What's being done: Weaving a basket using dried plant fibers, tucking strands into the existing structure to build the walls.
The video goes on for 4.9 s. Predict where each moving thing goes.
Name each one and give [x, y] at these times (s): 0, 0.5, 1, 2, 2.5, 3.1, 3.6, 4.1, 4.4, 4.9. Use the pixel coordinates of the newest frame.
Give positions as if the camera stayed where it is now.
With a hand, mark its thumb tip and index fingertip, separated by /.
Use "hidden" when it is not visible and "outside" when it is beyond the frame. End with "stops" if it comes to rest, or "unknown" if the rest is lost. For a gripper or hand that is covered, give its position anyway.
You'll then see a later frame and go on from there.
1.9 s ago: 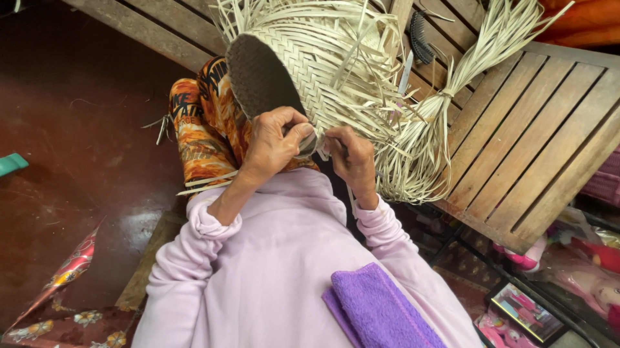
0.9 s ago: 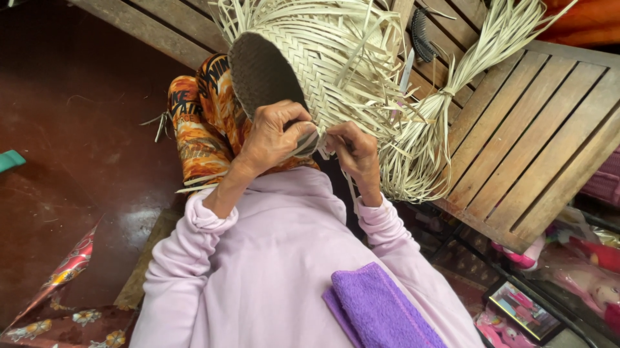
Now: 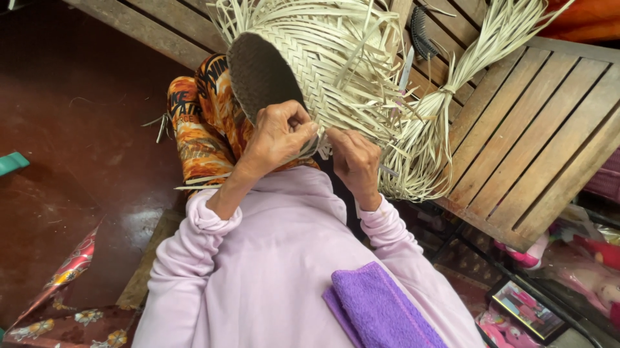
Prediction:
long dried fiber strand: [210, 179] [270, 176] [283, 176] [340, 134] [360, 127] [277, 163] [278, 172] [276, 180] [290, 171] [251, 173]
thin metal weaving tool: [382, 167] hidden hidden [398, 173] [396, 171] [394, 169] [378, 158] [377, 153] hidden hidden
left hand: [314, 126]/[310, 125] [312, 132]/[305, 136] [317, 128]/[311, 135] [309, 117]/[305, 129] [301, 106]/[296, 122] [310, 107]/[296, 128] [311, 122]/[305, 135] [306, 129]/[313, 119] [311, 132]/[314, 132] [200, 210]/[212, 196]
right hand: [334, 136]/[323, 133] [342, 149]/[325, 134] [363, 165]/[342, 145] [365, 144]/[363, 139] [415, 143]/[414, 145] [339, 138]/[328, 130] [323, 133]/[317, 132] [325, 127]/[325, 125] [321, 127]/[319, 127] [316, 128]/[319, 131]

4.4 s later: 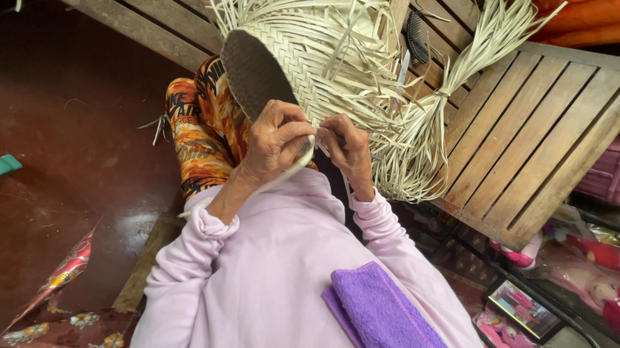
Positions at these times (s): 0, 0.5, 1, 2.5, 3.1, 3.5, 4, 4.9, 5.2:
long dried fiber strand: [291, 170] [259, 168] [294, 113] [305, 120] [310, 125] [310, 126] [311, 127] stops
left hand: [312, 132]/[315, 133] [210, 203]/[220, 190] [298, 129]/[296, 134] [301, 118]/[301, 122] [303, 117]/[304, 121] [303, 118]/[304, 122] [303, 119]/[305, 123] [309, 118]/[307, 123] [310, 122]/[304, 122]
right hand: [320, 128]/[319, 128] [316, 128]/[319, 131] [318, 128]/[318, 129] [321, 131]/[323, 123] [324, 132]/[322, 126] [326, 133]/[323, 128] [327, 134]/[324, 130] [325, 134]/[320, 129] [334, 137]/[322, 128]

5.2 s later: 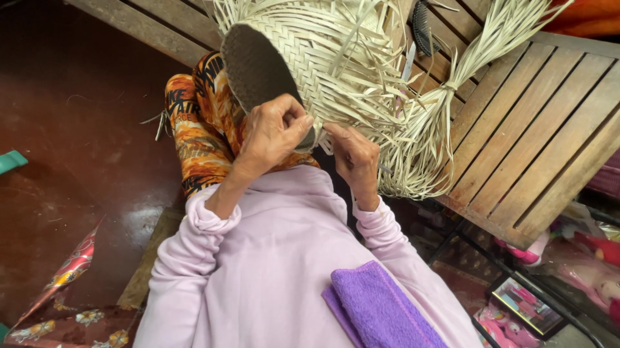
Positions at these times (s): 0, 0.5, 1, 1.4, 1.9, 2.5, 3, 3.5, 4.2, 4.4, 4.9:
partly woven straw basket: [303, 64] [303, 69] [293, 61] [300, 65] [293, 57] [296, 61] stops
long dried fiber strand: [316, 124] [282, 171] [357, 124] [318, 126] [348, 120] [321, 121] [286, 158] [268, 167] [300, 122] [294, 148] [247, 172]
thin metal weaving tool: hidden hidden hidden hidden [394, 134] [394, 151] [393, 167] [386, 162] hidden hidden hidden
left hand: [310, 119]/[304, 119] [314, 122]/[305, 131] [302, 107]/[297, 115] [310, 112]/[303, 124] [301, 98]/[294, 115] [305, 103]/[296, 125] [302, 93]/[293, 120] [301, 106]/[296, 122] [294, 113]/[300, 100] [303, 122]/[309, 125] [212, 201]/[217, 184]
right hand: [335, 135]/[322, 126] [342, 149]/[321, 131] [418, 156]/[420, 130] [332, 129]/[333, 121] [391, 134]/[393, 139] [336, 126]/[335, 124] [340, 135]/[335, 129] [329, 132]/[320, 129] [321, 125]/[320, 124] [321, 124]/[320, 124] [315, 123]/[318, 128]

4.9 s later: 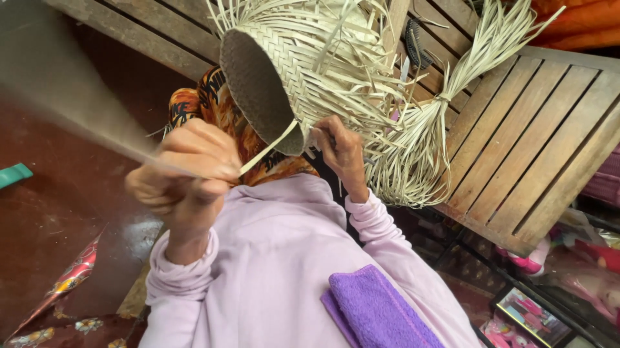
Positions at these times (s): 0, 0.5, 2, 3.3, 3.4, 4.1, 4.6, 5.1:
partly woven straw basket: [300, 72] [301, 58] [298, 66] [297, 66] [297, 67] [297, 67] [297, 70] [304, 74]
long dried fiber strand: [252, 162] [316, 143] [307, 131] [307, 129] [306, 129] [309, 127] [309, 128] [308, 136]
left hand: [219, 187]/[224, 174] [306, 156]/[306, 156] [301, 122]/[300, 121] [300, 122]/[300, 119] [300, 122]/[299, 118] [307, 123]/[298, 122] [307, 120]/[297, 124] [305, 132]/[298, 125]
right hand: [315, 129]/[317, 133] [328, 129]/[317, 126] [322, 134]/[319, 132] [321, 134]/[318, 132] [320, 134]/[318, 132] [320, 135]/[315, 132] [322, 137]/[315, 132] [324, 141]/[320, 135]

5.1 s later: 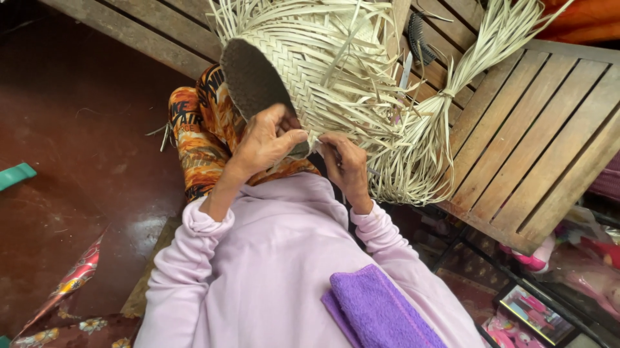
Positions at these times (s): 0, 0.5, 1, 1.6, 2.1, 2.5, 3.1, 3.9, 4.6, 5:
partly woven straw basket: [302, 75] [302, 76] [306, 73] [298, 60] [301, 61] [302, 55] [294, 52] stops
long dried fiber strand: [308, 138] [269, 188] [261, 206] [252, 167] [243, 151] [244, 147] [235, 152] [220, 109] [244, 69] [252, 69]
left hand: [305, 134]/[297, 126] [313, 138]/[306, 143] [309, 135]/[310, 135] [317, 122]/[312, 115] [284, 140]/[292, 117] [274, 105]/[295, 102] [305, 91]/[305, 100] [297, 90]/[304, 102] [297, 78]/[297, 100] [299, 89]/[296, 108]
right hand: [324, 143]/[319, 137] [328, 147]/[316, 137] [329, 149]/[320, 138] [320, 124]/[315, 111] [320, 122]/[316, 108] [321, 117]/[318, 104] [311, 110]/[306, 97] [325, 123]/[307, 103] [362, 169]/[362, 153] [309, 120]/[315, 119]

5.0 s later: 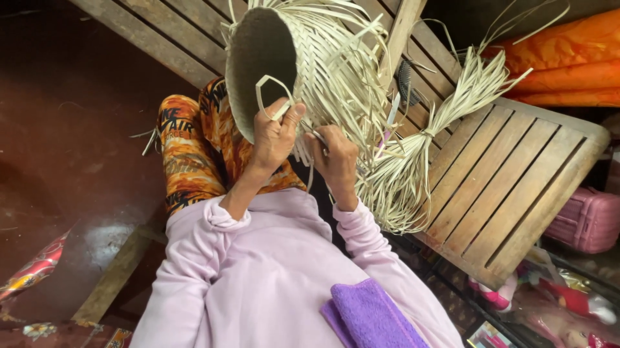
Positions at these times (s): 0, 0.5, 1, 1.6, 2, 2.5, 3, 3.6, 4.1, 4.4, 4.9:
partly woven straw basket: [300, 72] [288, 60] [284, 54] [295, 75] [298, 84] [300, 78] [300, 81] [299, 86] [297, 90] stops
long dried fiber strand: [262, 81] [314, 140] [320, 155] hidden hidden hidden hidden hidden hidden hidden hidden
long dried fiber strand: hidden hidden hidden hidden hidden hidden [335, 59] [238, 50] [235, 70] [234, 69] [234, 90]
thin metal weaving tool: [321, 141] [350, 176] [362, 202] [377, 175] [389, 155] hidden hidden [314, 117] [319, 127] [376, 172] [370, 172]
left hand: [302, 106]/[297, 123] [288, 84]/[283, 101] [276, 67]/[270, 83] [289, 105]/[292, 110] [297, 99]/[296, 103] [298, 87]/[296, 103] [299, 85]/[296, 101] [293, 87]/[294, 110] [292, 94]/[288, 121] [293, 99]/[289, 125] [296, 109]/[293, 135]
right hand: [308, 135]/[313, 135] [338, 172]/[344, 177] [349, 202]/[364, 212] [342, 158]/[339, 150] [336, 125]/[328, 120] [389, 160]/[382, 158] [333, 126]/[329, 117] [328, 130]/[320, 124] [330, 135]/[321, 130] stops

